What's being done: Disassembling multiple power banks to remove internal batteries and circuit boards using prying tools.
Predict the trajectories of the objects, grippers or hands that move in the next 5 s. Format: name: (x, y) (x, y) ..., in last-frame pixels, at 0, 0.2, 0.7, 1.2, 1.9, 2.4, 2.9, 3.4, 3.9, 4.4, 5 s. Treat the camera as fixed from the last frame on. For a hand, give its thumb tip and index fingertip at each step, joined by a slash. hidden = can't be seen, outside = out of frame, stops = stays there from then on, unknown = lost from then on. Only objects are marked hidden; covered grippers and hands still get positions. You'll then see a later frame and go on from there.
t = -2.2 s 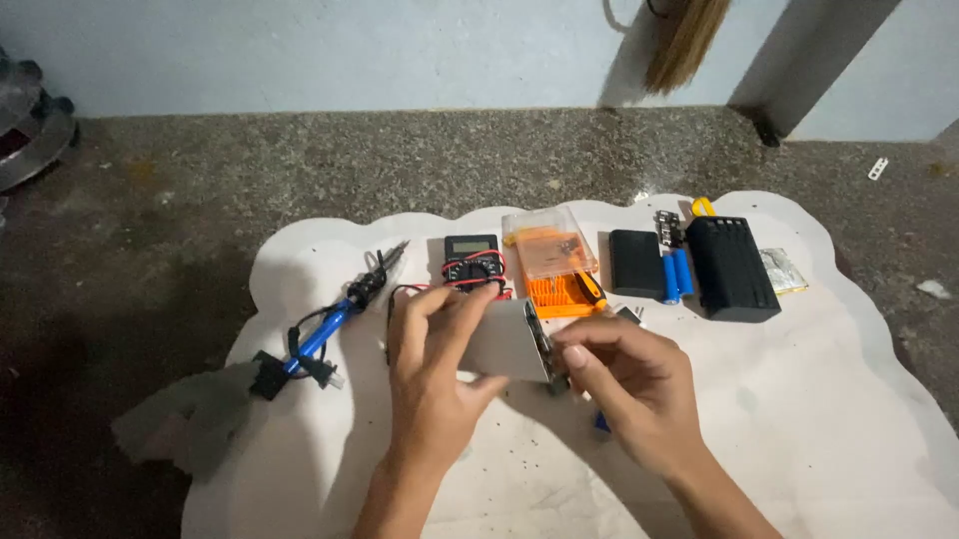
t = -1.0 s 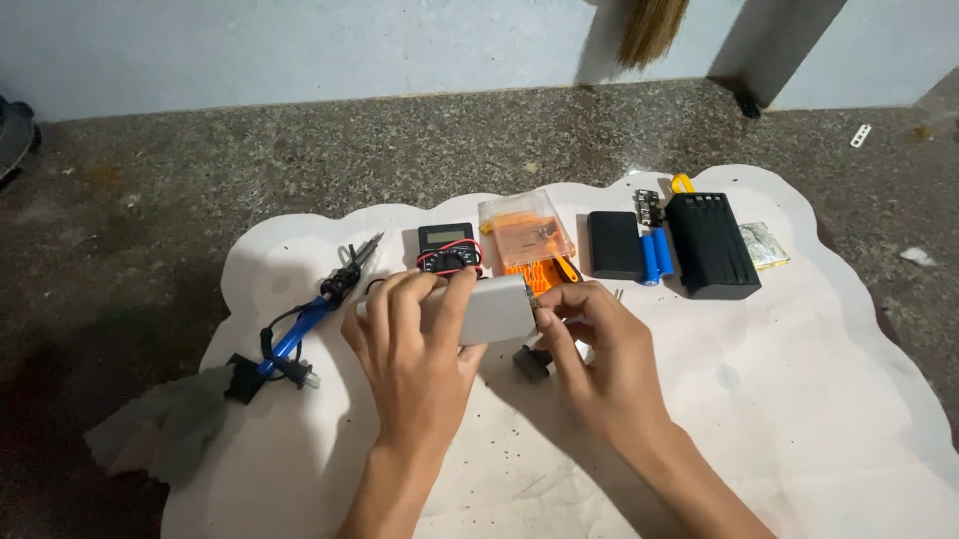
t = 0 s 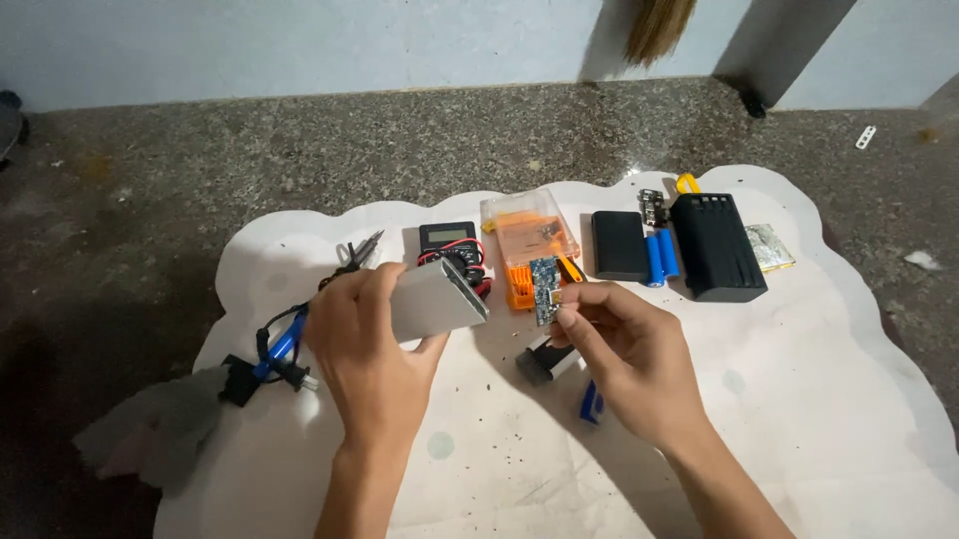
silver power bank casing: (432, 301) (429, 301) (428, 346) (436, 353) (445, 329) (429, 351) (430, 344) (428, 329) (409, 315) (393, 306) (430, 345)
small blue circuit board: (545, 290) (542, 292) (568, 279) (596, 269) (572, 280) (568, 285) (566, 287) (568, 290) (562, 293) (554, 286) (524, 332)
left hand: (433, 308)/(397, 270) (446, 319)/(398, 271) (468, 330)/(418, 287) (473, 344)/(435, 293) (447, 319)/(436, 257) (452, 326)/(441, 265) (437, 317)/(432, 257) (430, 319)/(427, 254) (423, 310)/(425, 252) (423, 307)/(423, 253) (482, 343)/(478, 312)
right hand: (564, 318)/(557, 308) (564, 314)/(547, 307) (589, 301)/(575, 288) (628, 274)/(604, 260) (603, 299)/(596, 270) (599, 309)/(594, 275) (597, 309)/(592, 276) (597, 309)/(592, 276) (594, 306)/(587, 281) (583, 312)/(587, 287) (560, 342)/(571, 351)

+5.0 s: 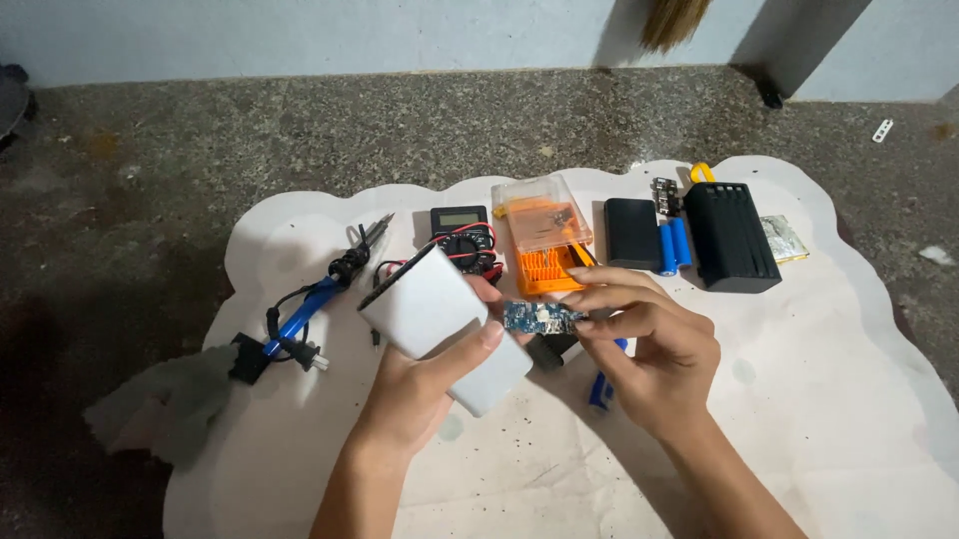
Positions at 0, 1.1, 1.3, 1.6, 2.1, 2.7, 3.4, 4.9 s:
silver power bank casing: (445, 328) (459, 322) (457, 320) (449, 313) (446, 314) (465, 314) (465, 319) (450, 320)
small blue circuit board: (541, 317) (540, 315) (534, 314) (526, 329) (527, 330) (521, 319) (518, 324) (506, 309)
left hand: (498, 327)/(494, 296) (515, 324)/(519, 307) (510, 322)/(510, 306) (498, 308)/(505, 298) (496, 313)/(494, 295) (524, 314)/(514, 296) (528, 320)/(513, 290) (498, 311)/(486, 287)
right hand: (578, 328)/(589, 338) (540, 331)/(548, 306) (544, 327)/(546, 312) (550, 319)/(542, 318) (543, 310)/(532, 316) (540, 311)/(527, 314) (535, 312)/(526, 315) (513, 341)/(524, 313)

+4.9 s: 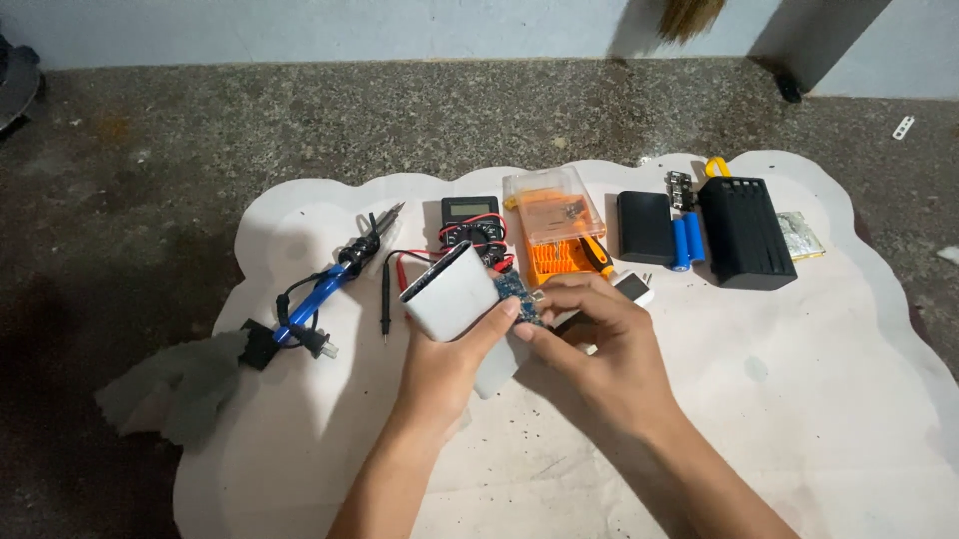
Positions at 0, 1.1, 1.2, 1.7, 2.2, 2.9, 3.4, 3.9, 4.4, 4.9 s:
silver power bank casing: (462, 310) (438, 313) (437, 316) (408, 313) (405, 309) (431, 329) (446, 322) (456, 319) stops
small blue circuit board: (518, 299) (717, 336) stops
blue-handled screwdriver: (602, 385) (602, 385) (602, 385) (602, 385) (622, 371) (729, 379) (675, 360) (627, 333) (595, 314) (586, 296)
left hand: (511, 301)/(498, 278) (375, 261)/(433, 269) (377, 265)/(431, 270) (335, 255)/(405, 265) (389, 266)/(362, 229) (434, 302)/(445, 266) (451, 310)/(465, 269) (461, 310)/(487, 277) (465, 309)/(491, 267) (462, 318)/(495, 268)
right hand: (525, 332)/(536, 305) (697, 361)/(690, 341) (634, 377)/(624, 362) (603, 304)/(601, 298) (601, 360)/(647, 338) (752, 370)/(711, 323) (677, 348)/(698, 328) (598, 331)/(651, 272) (570, 304)/(606, 269) (554, 279)/(586, 256)

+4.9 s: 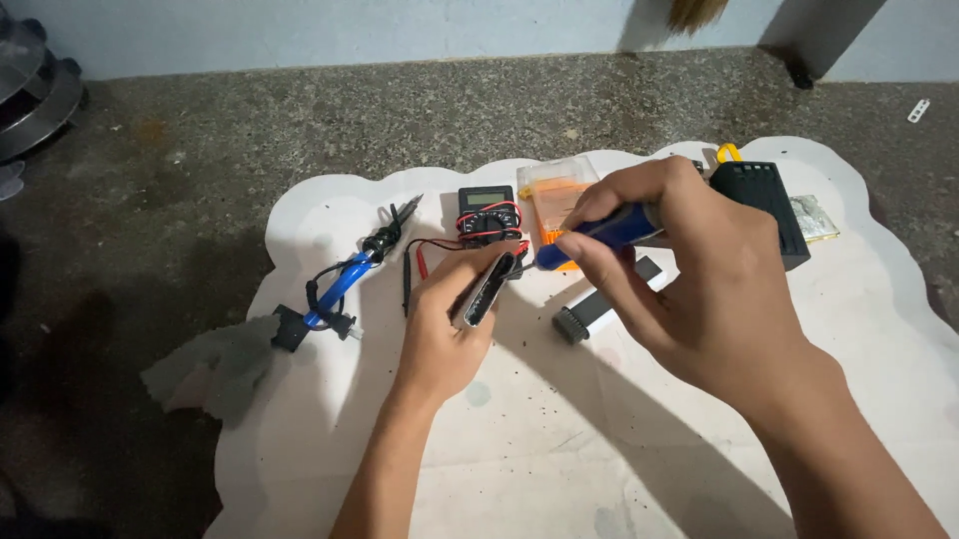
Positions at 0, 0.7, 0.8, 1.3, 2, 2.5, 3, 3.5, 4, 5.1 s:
silver power bank casing: (484, 290) (499, 303) (501, 309) (505, 316) (504, 314) (496, 310) (494, 301) (434, 281) (434, 286) (509, 278)
blue-handled screwdriver: (602, 234) (636, 250) (637, 262) (655, 281) (607, 302) (588, 303) (583, 282) (795, 249) (713, 352) (709, 351)
left hand: (483, 293)/(514, 244) (504, 303)/(534, 256) (516, 302)/(542, 264) (513, 306)/(546, 264) (513, 317)/(545, 267) (501, 318)/(539, 265) (504, 304)/(527, 264) (433, 248)/(420, 209) (378, 242)/(414, 251) (438, 233)/(447, 239)
right hand: (572, 240)/(601, 217) (619, 250)/(645, 225) (622, 259)/(649, 236) (633, 284)/(671, 259) (570, 307)/(604, 272) (553, 307)/(586, 286) (549, 291)/(575, 266) (799, 231)/(834, 255) (692, 355)/(702, 352) (527, 299)/(534, 264)

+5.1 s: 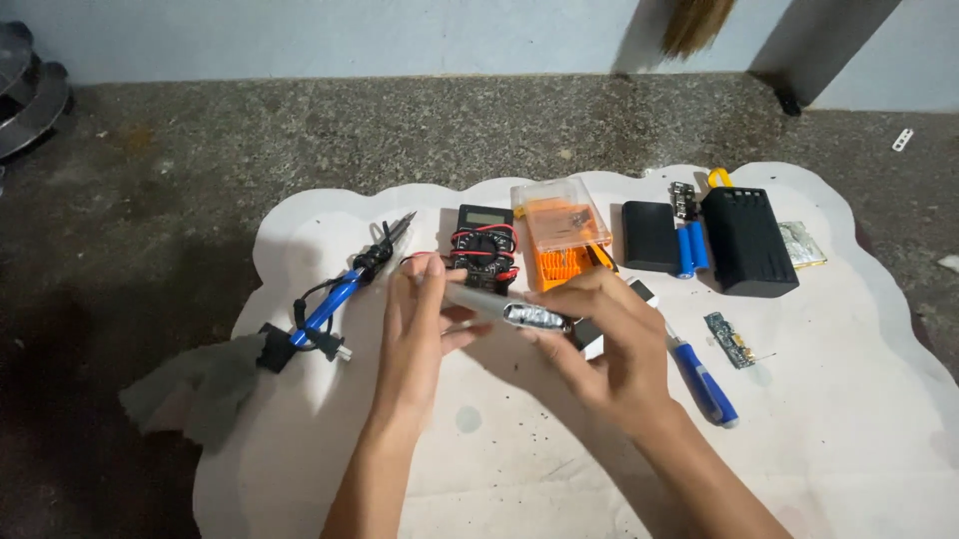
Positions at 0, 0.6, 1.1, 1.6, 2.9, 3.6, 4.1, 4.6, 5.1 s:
silver power bank casing: (503, 307) (544, 307) (482, 330) (660, 293) (523, 312) (515, 289) (516, 299) (642, 281) (647, 274)
left hand: (433, 259)/(441, 262) (502, 324)/(509, 264) (464, 282)/(459, 268) (408, 264)/(456, 272) (401, 263)/(436, 269) (404, 264)/(435, 270) (414, 263)/(441, 271) (447, 281)/(452, 284) (504, 347)/(476, 341)
right hand: (522, 330)/(530, 295) (543, 327)/(553, 302) (558, 316)/(525, 287) (683, 268)/(738, 222) (473, 296)/(469, 273) (467, 274)/(466, 265) (479, 295)/(473, 302) (642, 243)/(598, 229) (710, 215)/(630, 238)

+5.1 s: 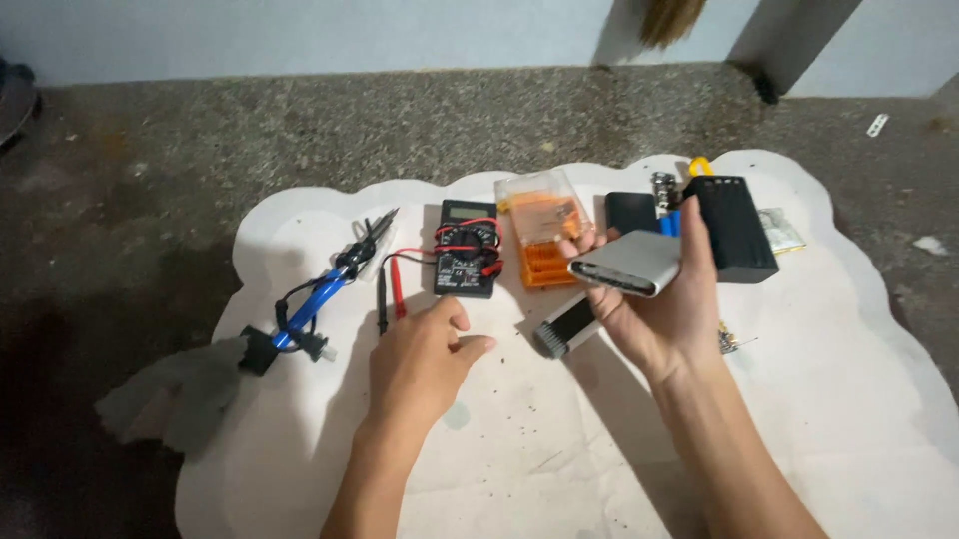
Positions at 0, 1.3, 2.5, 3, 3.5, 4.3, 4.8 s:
silver power bank casing: (629, 262) (541, 304) (496, 287) (494, 287) (511, 301) (487, 340) (484, 329)
left hand: (491, 341)/(463, 336) (513, 325)/(515, 305) (476, 305)/(500, 292) (482, 310)/(506, 293) (493, 312)/(511, 292) (491, 472)/(473, 232) (544, 362)/(502, 262)
right hand: (690, 201)/(612, 227) (551, 252)/(492, 275) (531, 321)/(521, 288) (526, 320)/(519, 292) (524, 328)/(526, 297) (525, 290)/(504, 281) (501, 321)/(478, 313)

